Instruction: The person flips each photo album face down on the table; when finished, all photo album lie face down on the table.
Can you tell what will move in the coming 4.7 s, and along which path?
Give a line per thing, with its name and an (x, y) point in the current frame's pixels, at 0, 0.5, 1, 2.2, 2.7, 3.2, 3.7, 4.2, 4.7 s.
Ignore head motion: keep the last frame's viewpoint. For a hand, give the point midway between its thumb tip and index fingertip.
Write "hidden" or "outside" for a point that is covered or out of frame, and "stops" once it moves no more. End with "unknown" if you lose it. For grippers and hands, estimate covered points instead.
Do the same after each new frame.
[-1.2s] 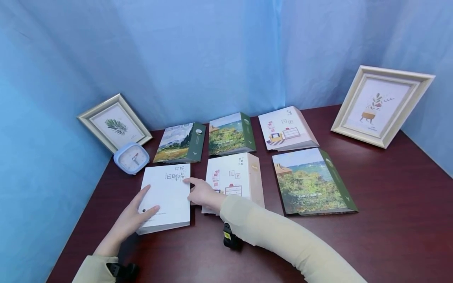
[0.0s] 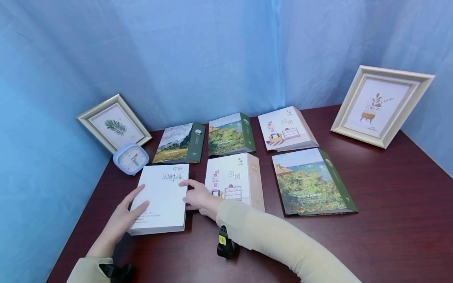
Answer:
white photo album with black lettering: (160, 198) (155, 199) (153, 195) (160, 192) (166, 189) (171, 188) (176, 186) stops
left hand: (151, 192) (146, 190) (145, 183) (155, 180) (162, 179) (168, 187) (177, 197) (180, 199) (184, 200)
right hand: (185, 191) (181, 196) (179, 198) (176, 182) (179, 177) (185, 174) (192, 172) (193, 174) (194, 176)

